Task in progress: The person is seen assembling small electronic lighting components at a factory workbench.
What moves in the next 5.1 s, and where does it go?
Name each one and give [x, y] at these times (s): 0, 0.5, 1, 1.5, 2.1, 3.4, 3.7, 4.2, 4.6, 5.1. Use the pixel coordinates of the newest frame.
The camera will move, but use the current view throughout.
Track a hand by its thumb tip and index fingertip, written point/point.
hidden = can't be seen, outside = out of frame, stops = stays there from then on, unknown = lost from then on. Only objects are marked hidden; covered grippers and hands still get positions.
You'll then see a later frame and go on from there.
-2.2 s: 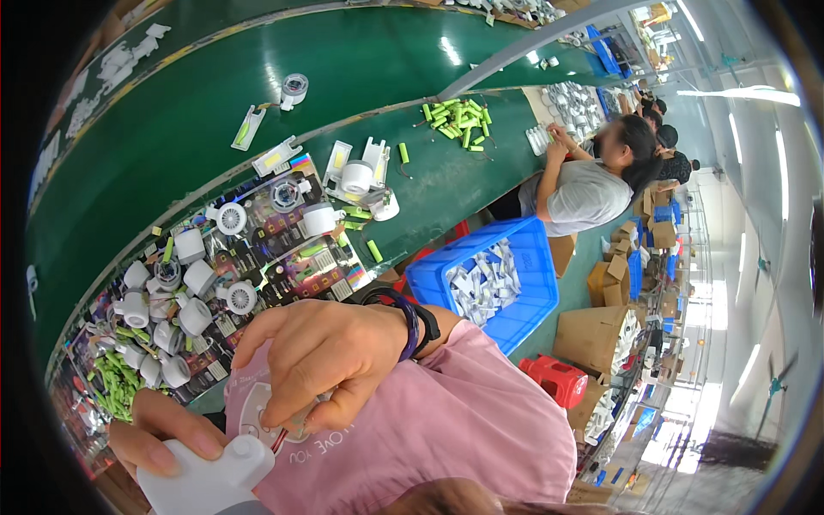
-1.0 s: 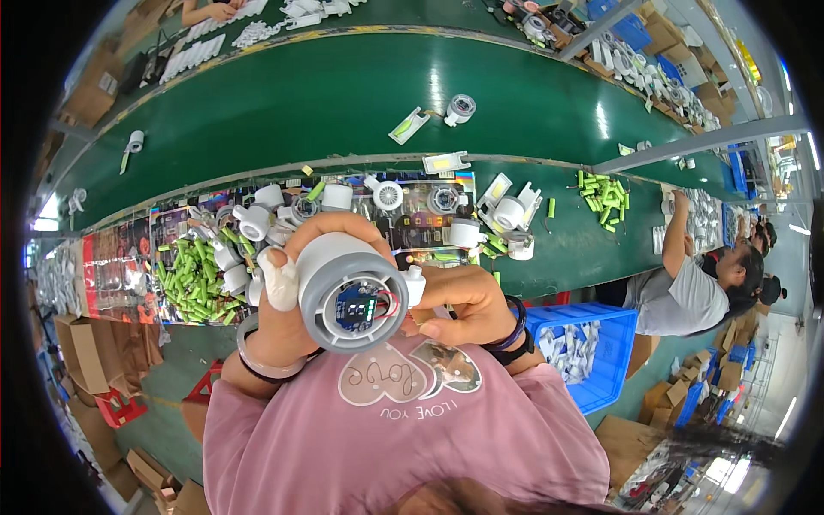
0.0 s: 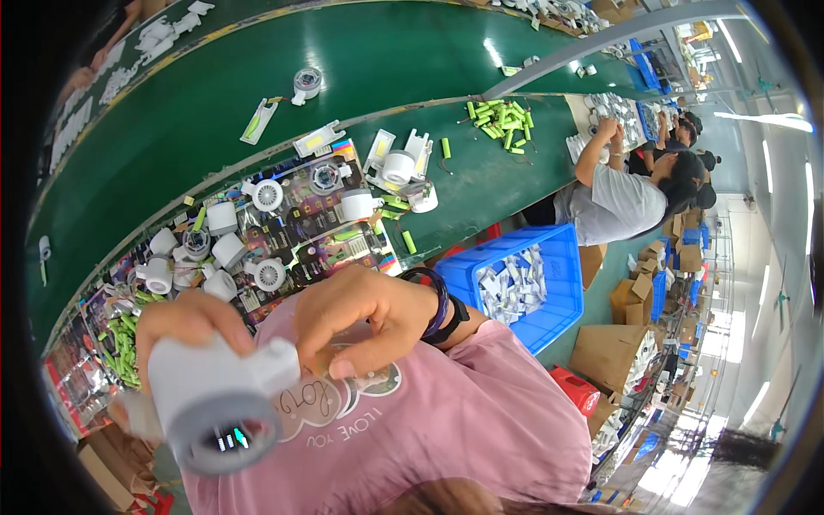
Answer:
white fan head with grey rim: [216, 402] [232, 245] [273, 245] [364, 249] [407, 242] [594, 272] [632, 270] hidden hidden hidden
left hand: [128, 400]/[206, 324] [176, 223]/[237, 220] [225, 225]/[285, 232] [324, 226]/[356, 243] [300, 238]/[328, 245] [458, 205]/[457, 225] [470, 204]/[468, 224] [464, 215]/[462, 236] [442, 258]/[441, 276] [505, 292]/[494, 294]
right hand: [338, 375]/[308, 366] [316, 290]/[296, 282] [348, 289]/[329, 279] [408, 273]/[391, 267] [440, 259]/[425, 251] [607, 275]/[602, 272] [630, 273]/[628, 273] [559, 299]/[552, 294] [508, 335]/[502, 330] [495, 322]/[494, 327]

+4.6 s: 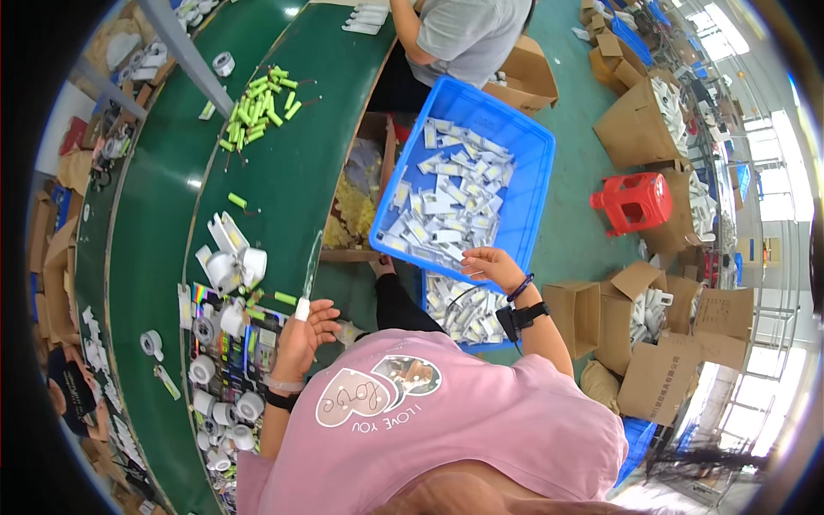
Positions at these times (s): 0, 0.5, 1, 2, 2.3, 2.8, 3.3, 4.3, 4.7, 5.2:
bunch of white LED handle panels: hidden [462, 244] [429, 259] [446, 258] [448, 255] [450, 224] [450, 193] [330, 176] [265, 205] [248, 205]
left hand: [303, 300]/[327, 303] [423, 226]/[422, 233] [389, 246]/[389, 249] [426, 241]/[415, 259] [439, 234]/[441, 250] [447, 211]/[445, 216] [452, 197]/[446, 198] [329, 180]/[329, 174] [255, 204]/[265, 201] [235, 212]/[243, 210]
right hand: [469, 259]/[464, 255] [477, 231]/[484, 231] [474, 250]/[476, 260] [464, 246]/[462, 249] [454, 241]/[459, 243] [453, 219]/[459, 215] [460, 204]/[459, 200] [347, 179]/[345, 162] [270, 200]/[279, 185] [247, 206]/[254, 183]

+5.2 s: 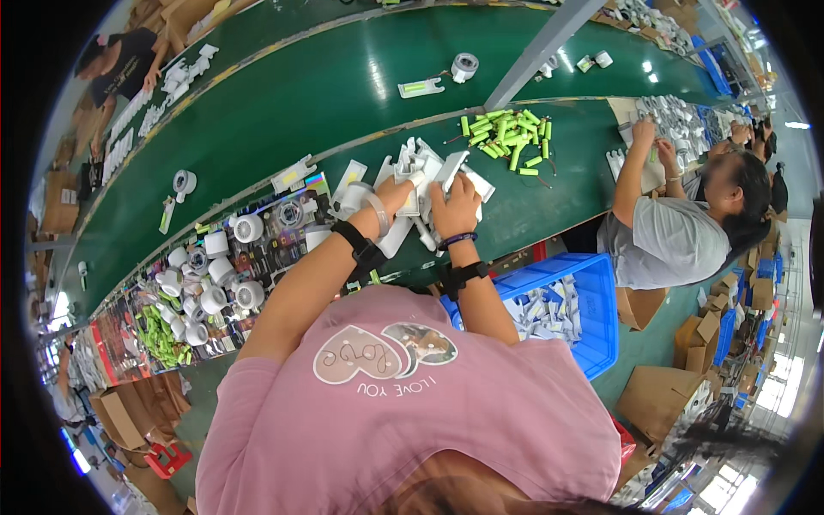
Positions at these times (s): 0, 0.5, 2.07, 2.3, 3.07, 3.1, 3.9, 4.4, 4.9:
bunch of white LED handle panels: [431, 183] [421, 192] [446, 171] stops
white LED handle panel: hidden [461, 167] [475, 258] [458, 250] [314, 288] [311, 288] [307, 295] stops
white LED handle panel: hidden hidden [470, 236] [458, 239] [283, 300] [283, 300] [222, 334] hidden hidden
white fan head with wired handle and battery: [183, 185] [183, 185] [183, 185] [183, 185] [183, 185] [183, 185] [183, 185] [161, 217] [157, 226]
left hand: [418, 175]/[421, 176] [394, 194]/[386, 180] [394, 239]/[400, 224] [352, 235]/[354, 211] [304, 312]/[286, 294] [305, 314]/[286, 295] [138, 296]/[139, 284] [161, 235]/[157, 229] [144, 239]/[143, 230]
right hand: [432, 185]/[453, 174] [440, 186]/[466, 167] [479, 231]/[474, 229] [464, 235]/[459, 228] [322, 303]/[315, 268] [320, 304]/[312, 270] [150, 258]/[152, 246] [163, 217]/[160, 209] [136, 226]/[141, 225]

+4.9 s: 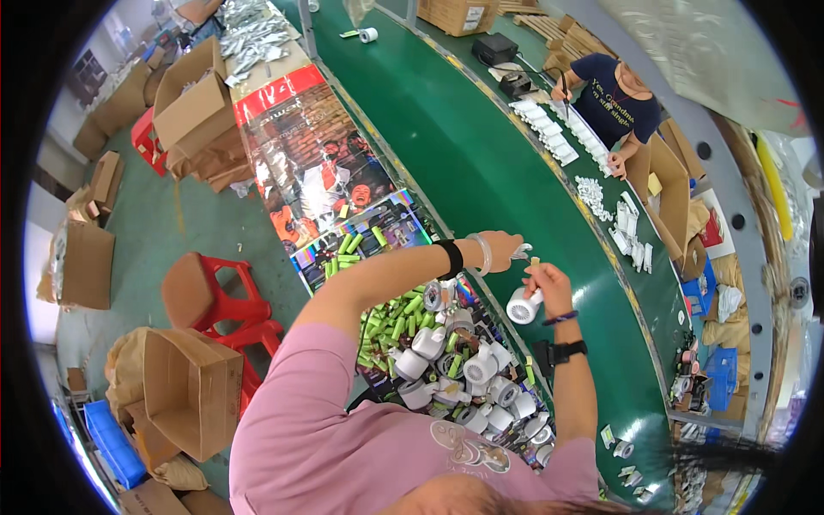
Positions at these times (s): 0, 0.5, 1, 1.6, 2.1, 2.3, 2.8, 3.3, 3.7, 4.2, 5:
white fan head with wired handle and battery: [523, 291] [515, 428] [544, 482] [552, 489] [551, 491] [549, 491] [553, 475] [588, 381] [596, 364] stops
white fan head with wired handle and battery: [621, 448] [621, 448] [621, 448] [621, 448] [621, 448] [621, 448] [621, 448] [621, 448] [605, 421] [596, 423] [504, 494]
left hand: [504, 263]/[510, 250] [512, 423]/[520, 397] [532, 477]/[550, 452] [532, 482]/[556, 464] [534, 483]/[557, 463] [533, 480]/[556, 461] [532, 456]/[548, 445] [522, 418]/[530, 405] [514, 420]/[523, 416] [521, 432]/[532, 428] [492, 501]/[507, 487]
right hand: [532, 270]/[530, 273] [530, 424]/[539, 427] [540, 478]/[549, 481] [539, 479]/[550, 483] [537, 480]/[547, 483] [534, 480]/[544, 483] [538, 464]/[545, 467] [589, 367]/[593, 366] [605, 416]/[605, 416] [617, 417]/[613, 419] [534, 507]/[538, 504]

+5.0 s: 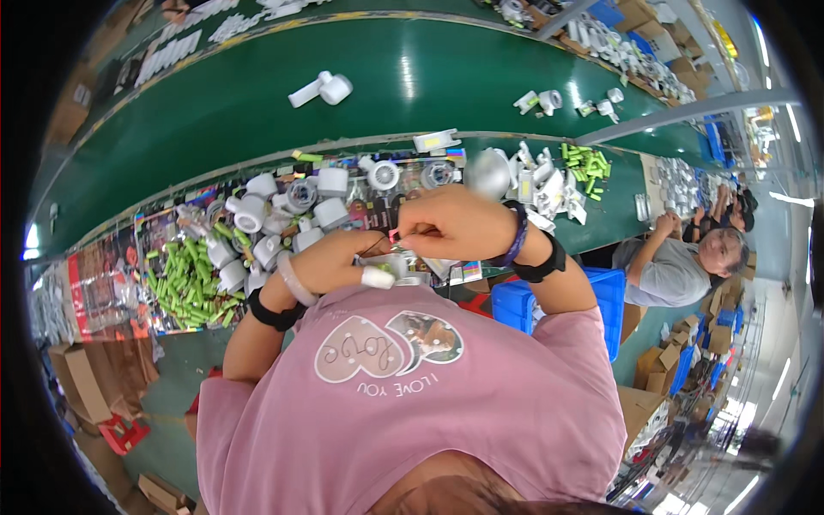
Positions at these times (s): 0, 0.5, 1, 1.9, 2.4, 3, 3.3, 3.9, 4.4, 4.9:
white fan head with wired handle and battery: [402, 264] [357, 219] [363, 220] [375, 220] [379, 224] [387, 204] [412, 118] [411, 81] stops
white fan head with wired handle and battery: [546, 102] [546, 102] [546, 102] [546, 102] [546, 102] [546, 102] [546, 102] [504, 99] [433, 145] [390, 202]
left hand: [384, 286]/[390, 257] [376, 232]/[369, 202] [372, 223]/[377, 191] [385, 237]/[386, 195] [384, 231]/[386, 193] [386, 197]/[393, 178] [378, 160]/[373, 143] [389, 184]/[398, 177] [436, 180]/[397, 114] [401, 214]/[390, 173]
right hand: [410, 246]/[416, 237] [406, 216]/[404, 205] [401, 218]/[399, 207] [394, 229]/[396, 219] [393, 233]/[396, 224] [408, 199]/[408, 195] [422, 103]/[425, 99] [492, 113]/[494, 109] [452, 119]/[435, 131] [432, 200]/[426, 189]

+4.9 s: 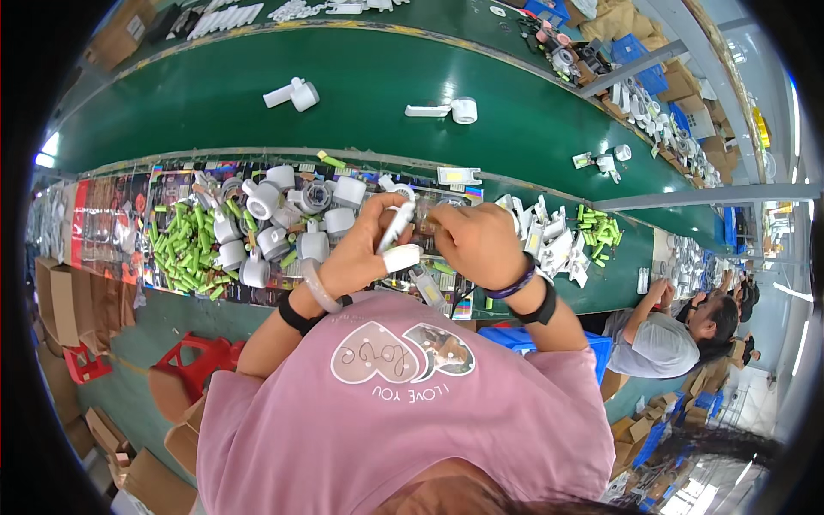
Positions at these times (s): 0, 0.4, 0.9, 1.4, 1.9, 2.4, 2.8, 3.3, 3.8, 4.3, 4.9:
white fan head with wired handle and battery: [400, 227] [388, 238] [391, 230] [399, 235] [401, 235] [404, 238] [407, 222] [510, 115] stops
white fan head with wired handle and battery: [600, 162] [600, 162] [600, 162] [600, 162] [600, 162] [600, 162] [600, 162] [600, 162] [574, 151] [548, 147] [548, 147]
white fan head with wired handle and battery: [622, 154] [622, 154] [622, 154] [622, 154] [622, 154] [622, 154] [622, 154] [622, 154] [622, 154] [607, 139] [598, 147]
left hand: [408, 243]/[407, 200] [384, 215]/[401, 204] [400, 252]/[404, 204] [403, 259]/[409, 218] [408, 252]/[414, 208] [404, 246]/[416, 215] [397, 220]/[400, 186] [404, 223]/[413, 211] [414, 223]/[422, 215] [415, 223]/[422, 216] [423, 223]/[429, 217]
right hand: [441, 236]/[437, 224] [422, 227]/[426, 211] [414, 243]/[417, 234] [414, 247]/[419, 238] [413, 250]/[417, 240] [415, 252]/[416, 242] [424, 209]/[427, 208] [521, 123]/[521, 120] [549, 156]/[550, 153] [585, 158]/[591, 150] [572, 162]/[570, 160]

